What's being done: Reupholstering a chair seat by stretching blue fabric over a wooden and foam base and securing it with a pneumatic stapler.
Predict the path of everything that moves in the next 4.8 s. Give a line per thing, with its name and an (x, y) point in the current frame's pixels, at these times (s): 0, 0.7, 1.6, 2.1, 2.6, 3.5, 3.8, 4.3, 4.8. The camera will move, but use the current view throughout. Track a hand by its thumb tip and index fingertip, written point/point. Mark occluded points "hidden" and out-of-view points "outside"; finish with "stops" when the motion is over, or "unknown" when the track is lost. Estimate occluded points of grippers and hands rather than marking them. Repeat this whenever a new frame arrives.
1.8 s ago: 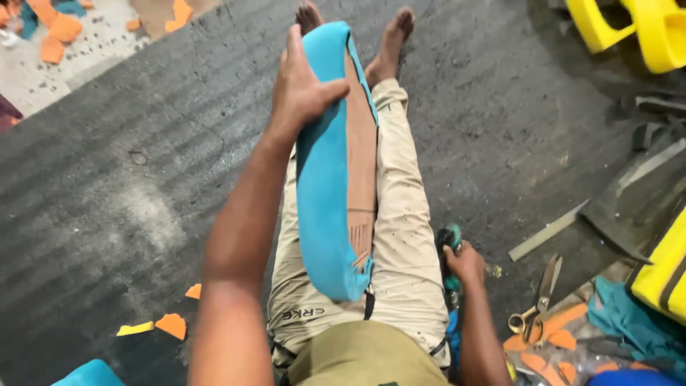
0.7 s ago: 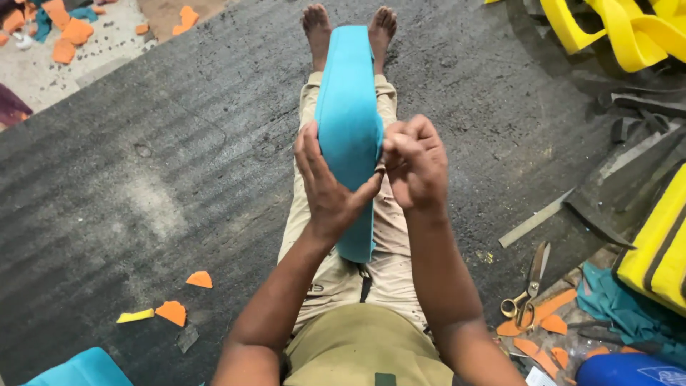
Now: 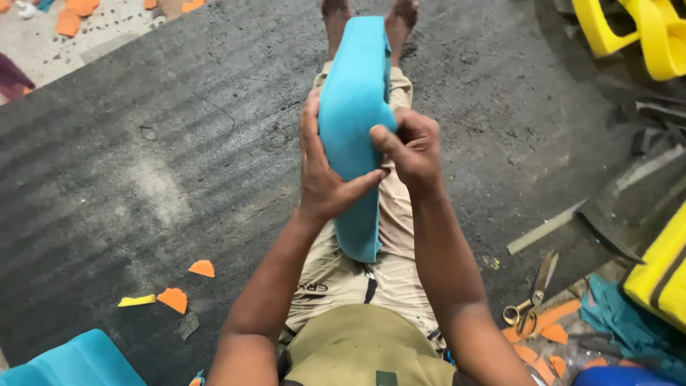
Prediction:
blue fabric-covered chair seat: (356, 134) (357, 143) (346, 139) (347, 145) (336, 126) (383, 128) (378, 129) (345, 136) (339, 139)
teal pneumatic stapler: hidden (467, 238) (463, 186) (379, 102) (460, 201) (490, 235) (490, 235) (470, 214) (462, 206)
left hand: (383, 167)/(309, 95) (343, 95)/(324, 53) (312, 84)/(304, 58) (308, 89)/(299, 66) (316, 127)/(283, 80) (352, 169)/(351, 129) (350, 162)/(341, 120) (313, 139)/(283, 102) (313, 144)/(282, 109)
right hand: (378, 131)/(387, 140) (365, 92)/(359, 108) (444, 190)/(449, 188) (362, 138)/(358, 119) (442, 211)/(455, 206) (347, 157)/(354, 159) (353, 159)/(356, 163) (429, 212)/(438, 208) (446, 217)/(454, 214)

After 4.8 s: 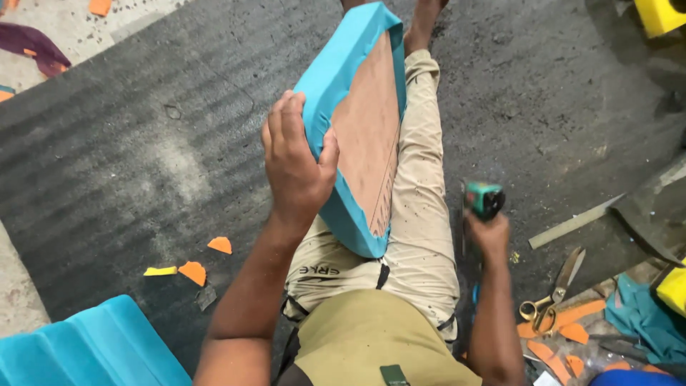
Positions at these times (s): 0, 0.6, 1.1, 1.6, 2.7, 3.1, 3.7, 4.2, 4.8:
blue fabric-covered chair seat: (356, 131) (356, 108) (360, 112) (365, 116) (402, 134) (381, 148) (348, 136) (327, 131) (343, 136)
teal pneumatic stapler: (482, 206) (389, 137) (389, 147) (485, 224) (462, 248) stops
left hand: (328, 135)/(298, 96) (335, 140)/(303, 93) (341, 143)/(305, 91) (317, 168)/(318, 120) (358, 147)/(366, 107) (337, 172)/(350, 116) (345, 108)/(317, 75) (326, 119)/(289, 85) (335, 121)/(296, 82)
right hand: (464, 217)/(472, 215) (388, 166)/(381, 142) (388, 172)/(380, 150) (471, 228)/(490, 228) (421, 145)/(405, 136) (436, 118)/(412, 128) (379, 108)/(384, 124) (347, 114)/(354, 129) (453, 254)/(465, 245)

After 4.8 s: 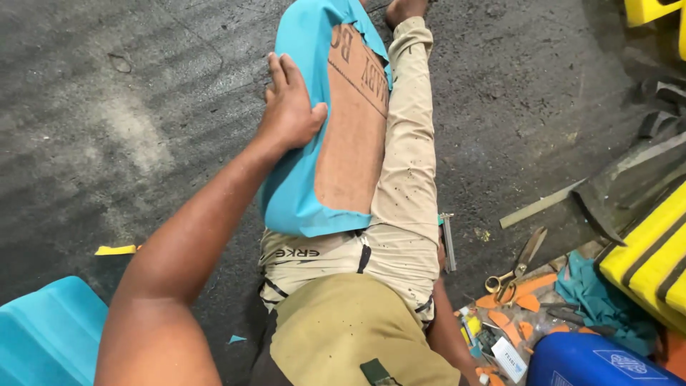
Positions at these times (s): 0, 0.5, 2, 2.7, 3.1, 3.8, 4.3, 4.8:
blue fabric-covered chair seat: (330, 123) (327, 131) (332, 123) (327, 124) (332, 127) (330, 137) (323, 140) (326, 133)
teal pneumatic stapler: (445, 238) (391, 120) (429, 215) stops
left hand: (322, 105)/(278, 55) (321, 115)/(276, 56) (272, 154)/(293, 109) (277, 151)/(293, 108) (281, 148)/(296, 105) (283, 162)/(292, 113) (316, 177)/(272, 126) (317, 171)/(274, 119)
right hand: (428, 235)/(440, 226) (383, 140)/(389, 113) (363, 148)/(360, 149) (364, 137)/(360, 142) (341, 179)/(355, 190) (350, 167)/(345, 181) (340, 192)/(337, 204) (439, 205)/(441, 208)

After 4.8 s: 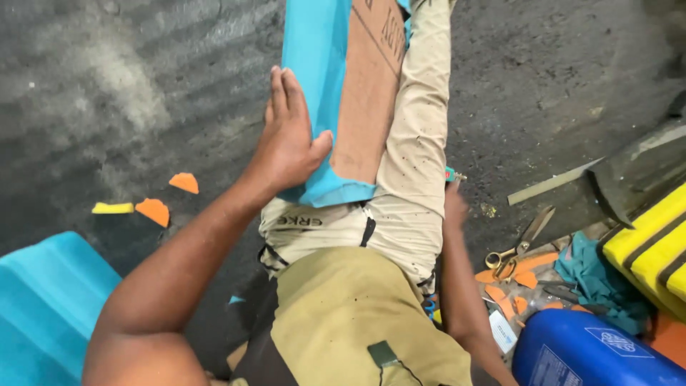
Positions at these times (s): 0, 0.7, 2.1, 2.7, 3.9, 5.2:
blue fabric-covered chair seat: (341, 91) (339, 84) (397, 84) (384, 80) (395, 89) (371, 77)
teal pneumatic stapler: (453, 178) (394, 123) hidden (512, 224) (512, 224) (421, 155)
left hand: (328, 134)/(284, 71) (325, 141)/(277, 69) (403, 166)/(340, 94) (366, 163)/(339, 93) (345, 154)/(337, 122) (333, 126)/(304, 79)
right hand: (448, 181)/(450, 185) (391, 153)/(397, 119) (445, 158)/(449, 137) (366, 138)/(373, 144) (339, 155)/(342, 154) (410, 172)/(414, 153)

